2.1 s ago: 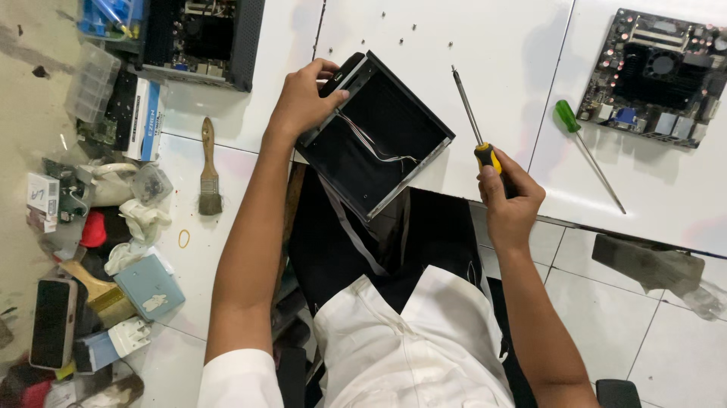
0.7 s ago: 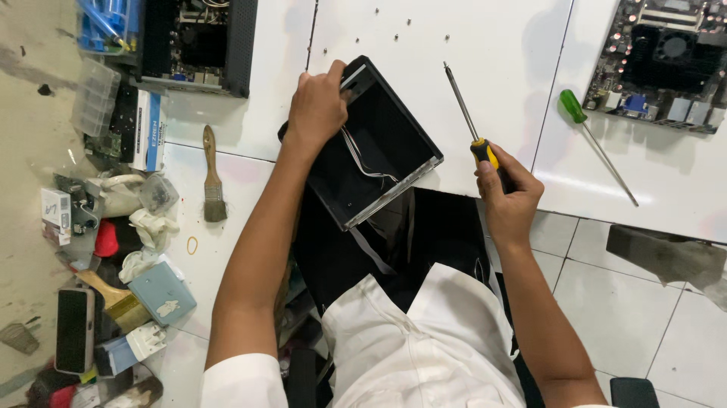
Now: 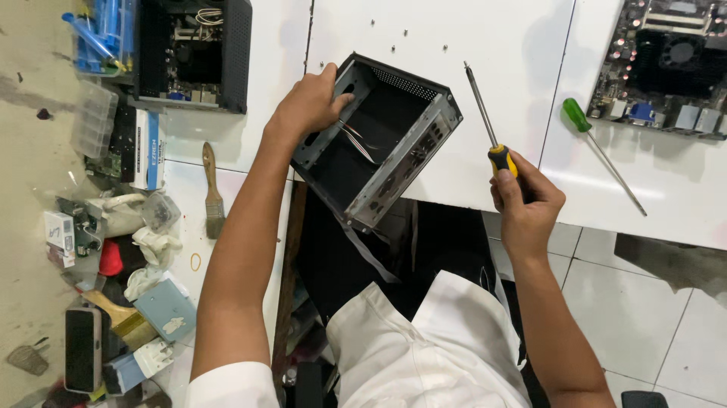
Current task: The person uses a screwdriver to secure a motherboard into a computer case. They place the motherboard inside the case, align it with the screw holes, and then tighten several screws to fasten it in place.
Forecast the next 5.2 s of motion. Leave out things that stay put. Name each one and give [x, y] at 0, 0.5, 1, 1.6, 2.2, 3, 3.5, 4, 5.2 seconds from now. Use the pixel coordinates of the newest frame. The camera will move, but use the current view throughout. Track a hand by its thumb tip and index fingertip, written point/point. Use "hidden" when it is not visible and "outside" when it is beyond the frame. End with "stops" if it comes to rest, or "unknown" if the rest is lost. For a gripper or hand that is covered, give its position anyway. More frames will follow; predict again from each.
black computer case: [377, 142] [375, 145] [363, 144] [371, 153] [373, 156] [392, 150] stops
yellow and black screwdriver: [498, 152] [503, 154] [498, 158] [505, 159] [510, 156] [426, 153] [412, 148] stops
small screw: [466, 63] [473, 66] [462, 73] [472, 72] [477, 69] [372, 102] hidden hidden hidden
left hand: [350, 97]/[329, 90] [331, 96]/[320, 88] [333, 100]/[316, 81] [342, 110]/[324, 100] [345, 113]/[328, 98] [358, 105]/[343, 95] [359, 110]/[347, 98] stops
right hand: [504, 169]/[505, 153] [510, 170]/[512, 154] [505, 174]/[507, 158] [513, 174]/[511, 159] [512, 174]/[517, 155] [426, 167]/[434, 148] [411, 163]/[419, 145] stops

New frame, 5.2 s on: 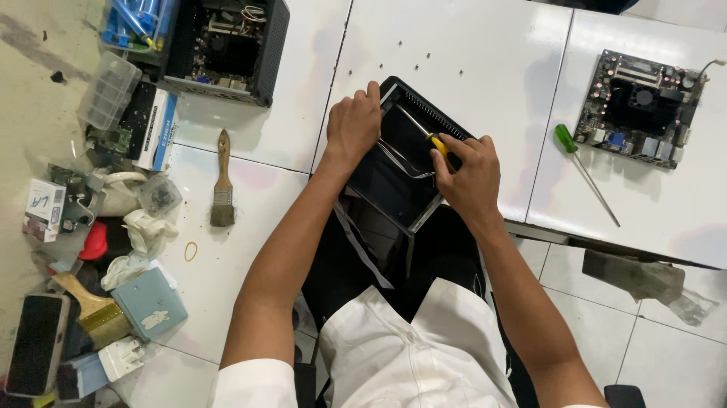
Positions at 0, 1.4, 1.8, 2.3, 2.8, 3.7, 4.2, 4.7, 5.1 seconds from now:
right hand: [433, 154]/[440, 139] [435, 147]/[445, 135] [442, 141]/[446, 134] [445, 157]/[458, 133] [446, 156]/[454, 144] [455, 147]/[453, 153] [445, 145]/[460, 128] [456, 153]/[452, 148] [462, 158]/[460, 135]

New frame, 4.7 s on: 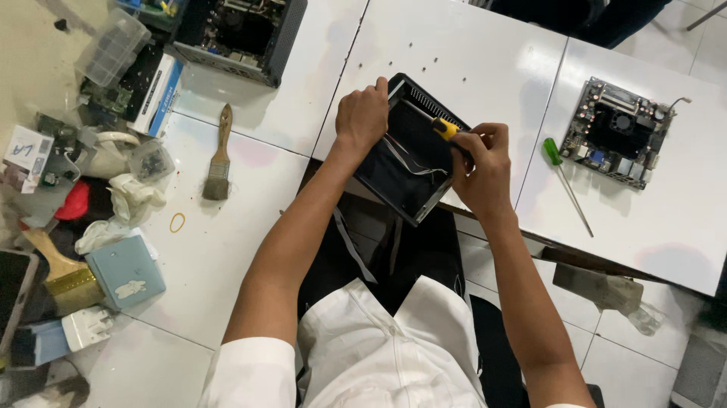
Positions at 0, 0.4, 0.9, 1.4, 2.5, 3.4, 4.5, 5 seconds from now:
yellow and black screwdriver: [442, 125] [441, 127] [437, 125] [432, 131] [429, 137] [436, 133] stops
right hand: [456, 147]/[454, 141] [460, 154]/[462, 131] [462, 131]/[455, 128] [456, 138]/[452, 140] [432, 160]/[439, 146] [437, 143]/[450, 149] [433, 143]/[446, 140] [435, 145]/[446, 129]

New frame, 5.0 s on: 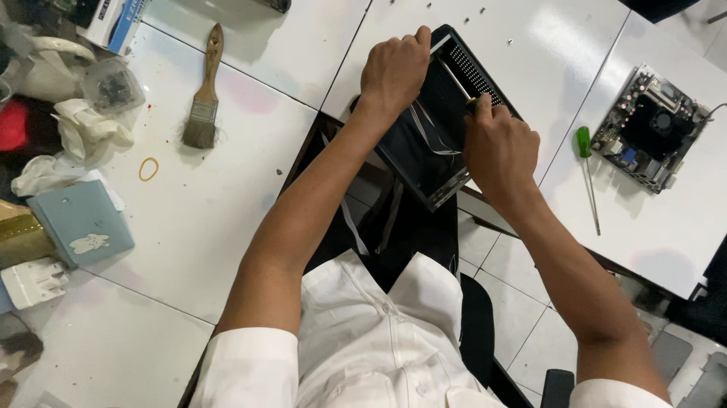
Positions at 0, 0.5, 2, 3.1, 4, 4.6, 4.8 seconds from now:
yellow and black screwdriver: [473, 104] [481, 93] [477, 103] [470, 106] [468, 116] [497, 119] [544, 122]
left hand: [412, 55]/[418, 48] [413, 48]/[419, 48] [412, 62]/[418, 54] [406, 65]/[418, 43] [407, 61]/[419, 42] [427, 81]/[422, 31] [408, 95]/[393, 45]
right hand: [471, 121]/[487, 104] [484, 113]/[490, 101] [481, 117]/[489, 96] [471, 119]/[493, 120] [470, 134]/[480, 130] [495, 130]/[506, 111] [542, 130]/[552, 115]

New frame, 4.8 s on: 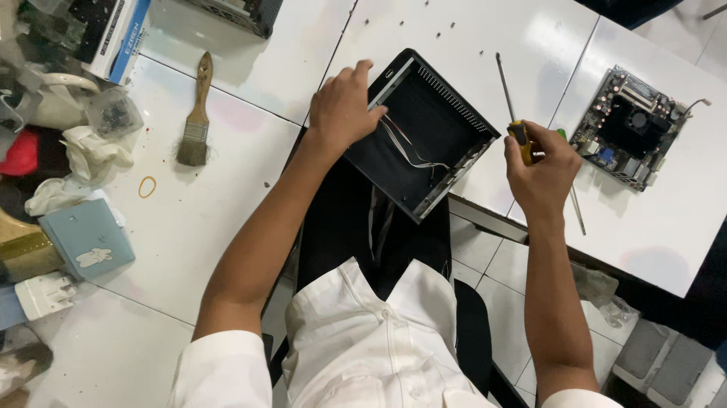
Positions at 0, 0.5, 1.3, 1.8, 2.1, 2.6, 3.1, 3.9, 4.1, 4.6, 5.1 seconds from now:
black computer case: [413, 135] [420, 123] [420, 111] [419, 120] [424, 121] [421, 121] [427, 124] stops
yellow and black screwdriver: [517, 129] [516, 136] [516, 148] [516, 148] [516, 148] [516, 148] [516, 148] [535, 153] [454, 204] [446, 210] [428, 212]
small screw: [452, 24] [452, 24] hidden hidden hidden hidden [423, 175] [377, 148] [387, 147] [386, 155] [385, 154]
left hand: [385, 110]/[368, 65] [369, 93]/[373, 67] [355, 93]/[350, 79] [357, 93]/[349, 80] [353, 93]/[345, 72] [356, 99]/[345, 78] [428, 191]/[431, 182] [371, 153]/[375, 147] [382, 152]/[389, 147] stops
right hand: [511, 138]/[519, 122] [517, 129]/[535, 111] [466, 17]/[457, 24] [466, 23]/[466, 31] [468, 26]/[467, 32] [502, 47]/[505, 36] [421, 178]/[428, 159] [541, 180]/[545, 157] [458, 225]/[465, 206] [452, 229]/[458, 211] [440, 227]/[437, 211]

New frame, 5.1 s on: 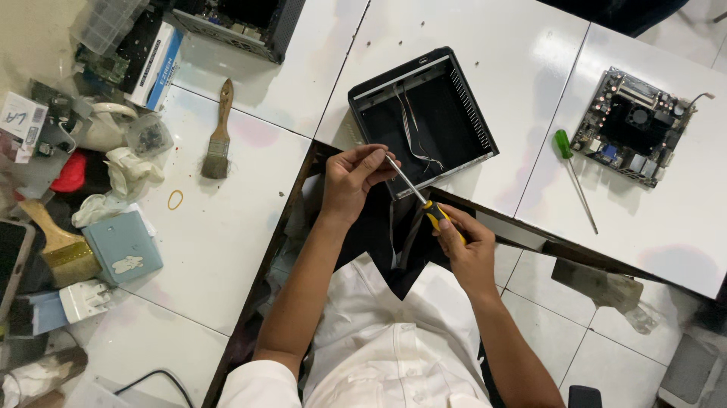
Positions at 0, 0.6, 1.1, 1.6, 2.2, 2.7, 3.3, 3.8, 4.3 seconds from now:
yellow and black screwdriver: [432, 210] [432, 157] [412, 149] [402, 143] [402, 145] [402, 144] [397, 148] stops
small screw: [386, 155] [395, 97] hidden hidden hidden hidden hidden hidden hidden
left hand: [381, 153]/[386, 148] [367, 97]/[354, 89] [365, 93]/[351, 91] [373, 97]/[354, 93] [376, 97]/[363, 86] [375, 98]/[363, 86] [376, 99]/[362, 90] [357, 98]/[355, 96] [355, 99]/[360, 87]
right hand: [442, 221]/[439, 205] [439, 179]/[438, 161] [418, 164]/[424, 147] [409, 162]/[413, 140] [408, 163]/[411, 140] [406, 163]/[411, 140] [402, 163]/[410, 145] [405, 165]/[410, 153] [401, 169]/[408, 151]

